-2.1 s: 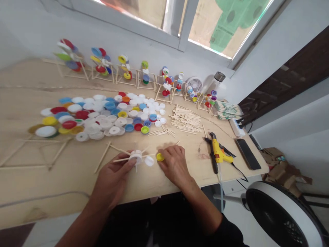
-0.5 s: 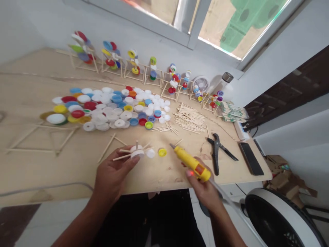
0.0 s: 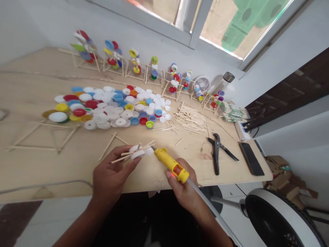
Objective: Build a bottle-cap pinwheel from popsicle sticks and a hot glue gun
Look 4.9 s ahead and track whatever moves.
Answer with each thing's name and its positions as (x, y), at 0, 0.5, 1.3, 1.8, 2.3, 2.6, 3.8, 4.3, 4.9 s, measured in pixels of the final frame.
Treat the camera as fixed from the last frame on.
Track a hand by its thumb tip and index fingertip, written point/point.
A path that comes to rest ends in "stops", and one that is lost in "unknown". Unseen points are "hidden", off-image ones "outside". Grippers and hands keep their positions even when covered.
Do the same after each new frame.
yellow hot glue gun: (171, 163) (170, 163) (171, 162) (190, 155) (221, 152) stops
right hand: (167, 172)/(172, 176) (166, 171)/(172, 175) (168, 168)/(173, 173) (185, 161)/(187, 164) (223, 157)/(221, 151) (223, 160)/(221, 149) (164, 151)/(160, 143) (155, 155)/(149, 147) (153, 158)/(148, 145)

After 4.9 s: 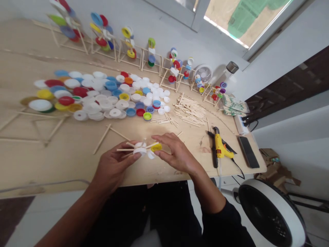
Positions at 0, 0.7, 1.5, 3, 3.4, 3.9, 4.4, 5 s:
white pinwheel hub with wooden spokes: (140, 149) (138, 148) (146, 154) (131, 146) (131, 146) (132, 146) (139, 147) (146, 153)
yellow bottle cap: (156, 147) (154, 148) hidden (146, 151) (146, 151) (147, 151) (154, 151) (160, 158)
lime green bottle cap: (147, 116) (147, 116) (147, 116) (144, 118) (159, 134) (166, 143) stops
red bottle cap: (140, 112) (140, 112) (140, 112) (138, 112) (154, 129) stops
left hand: (142, 155)/(136, 148) (140, 149)/(134, 148) (144, 160)/(143, 149) (132, 150)/(129, 147) (133, 151)/(125, 147) (134, 147)/(129, 146) (141, 151)/(134, 148) (148, 159)/(144, 153)
right hand: (153, 152)/(146, 139) (162, 148)/(158, 134) (150, 157)/(152, 135) (144, 116)/(142, 116) (160, 135)/(157, 134) (164, 146)/(164, 141) (163, 151)/(162, 142) (146, 159)/(149, 155)

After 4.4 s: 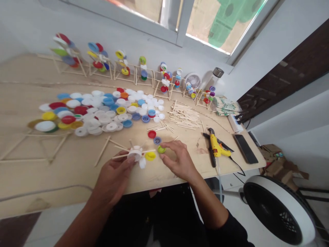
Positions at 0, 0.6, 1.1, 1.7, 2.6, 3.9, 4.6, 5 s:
white pinwheel hub with wooden spokes: (136, 154) (143, 158) (138, 157) (137, 157) (132, 157) (132, 158) (131, 156) (132, 154)
yellow hot glue gun: (215, 145) (215, 145) (215, 144) (215, 145) (170, 164) (166, 163) (171, 161) (217, 149)
yellow bottle cap: (150, 156) (157, 162) (151, 162) (149, 161) (145, 153) stops
left hand: (138, 156)/(132, 155) (144, 163)/(141, 159) (138, 160)/(133, 157) (138, 158)/(132, 158) (136, 161)/(129, 155) (136, 162)/(130, 154) (135, 161)/(126, 154) (138, 158)/(128, 157)
right hand: (160, 155)/(158, 147) (144, 164)/(146, 160) (217, 149)/(213, 144) (220, 153)/(217, 145) (168, 172)/(170, 175) (166, 168)/(170, 174) (170, 166)/(173, 171) (206, 155)/(204, 151)

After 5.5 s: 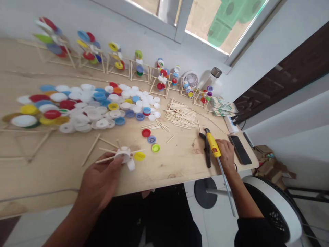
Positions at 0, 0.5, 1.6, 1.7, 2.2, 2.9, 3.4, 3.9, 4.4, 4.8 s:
white pinwheel hub with wooden spokes: (123, 155) (122, 154) (123, 158) (123, 158) (124, 158) (124, 159) (123, 160) (135, 165) (136, 159) (123, 155)
yellow bottle cap: (139, 156) (137, 157) (135, 163) (136, 163) (137, 164) (136, 164) (136, 167) (136, 180) (135, 174) (127, 167)
lime green bottle cap: (155, 148) (155, 148) (147, 152) (145, 153) (141, 154) (141, 155) (140, 157) (146, 177) (146, 171) (136, 160)
left hand: (128, 158)/(120, 155) (125, 156)/(117, 155) (124, 161)/(118, 160) (124, 161)/(118, 160) (125, 161)/(120, 159) (126, 161)/(121, 160) (123, 159)/(119, 160) (137, 170)/(133, 160) (135, 165)/(133, 158) (123, 158)/(118, 154)
right hand: (216, 147)/(214, 144) (221, 153)/(215, 141) (148, 155)/(144, 151) (145, 156)/(142, 151) (142, 157)/(138, 153) (140, 160)/(136, 155) (145, 155)/(142, 144) (132, 173)/(135, 165) (133, 163)/(138, 158) (153, 146)/(153, 141)

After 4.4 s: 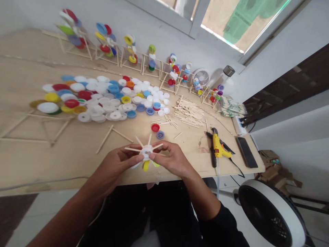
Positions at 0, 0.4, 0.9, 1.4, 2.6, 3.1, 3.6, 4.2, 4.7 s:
white pinwheel hub with wooden spokes: (147, 152) (136, 147) (136, 145) hidden (137, 146) stops
yellow hot glue gun: (218, 146) (218, 146) (218, 146) (217, 144) (189, 153) (171, 157) (171, 157) (169, 157) (172, 156)
yellow bottle cap: (145, 166) (138, 159) (140, 156) hidden (143, 152) hidden hidden hidden hidden
lime green bottle cap: (156, 165) (147, 153) (149, 151) hidden (149, 145) (148, 144) stops
left hand: (146, 157)/(144, 151) (136, 150)/(130, 146) (140, 147)/(133, 143) unknown
right hand: (145, 156)/(148, 152) (162, 141)/(162, 136) (160, 141)/(161, 138) (213, 149)/(210, 142) (184, 160)/(181, 160) (168, 165)/(173, 169) (169, 163)/(174, 169) stops

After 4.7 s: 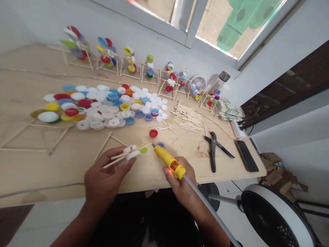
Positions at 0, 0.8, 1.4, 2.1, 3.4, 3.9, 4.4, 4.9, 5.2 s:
white pinwheel hub with wooden spokes: (132, 152) (131, 150) (133, 151) (135, 150) (135, 154) (135, 154) (135, 155) (135, 156) (139, 158)
yellow hot glue gun: (170, 161) (222, 149) (219, 150) stops
yellow bottle cap: hidden (138, 160) (138, 163) (138, 161) (135, 166) (135, 165) (136, 166) (135, 166) (135, 171)
lime green bottle cap: (144, 150) (146, 153) (146, 158) (146, 157) (145, 159) (145, 159) (145, 161) (145, 162) (146, 167)
lavender-blue bottle cap: (160, 145) (160, 145) (160, 145) (160, 145) (152, 151) (152, 152) (151, 153) (151, 155) (154, 160)
left hand: (134, 158)/(127, 150) (136, 152)/(127, 150) (136, 151)/(130, 151) (136, 152)/(130, 150) (137, 158)/(131, 154) (138, 157)/(130, 155) (138, 161)/(132, 157) (138, 160)/(132, 157) (141, 161)/(134, 156)
right hand: (167, 167)/(172, 174) (217, 152)/(217, 148) (222, 154)/(218, 150) (192, 155)/(190, 145) (152, 153)/(148, 151) (148, 158)/(146, 150) (148, 158)/(144, 151) (148, 160)/(145, 151) (152, 156)/(150, 148)

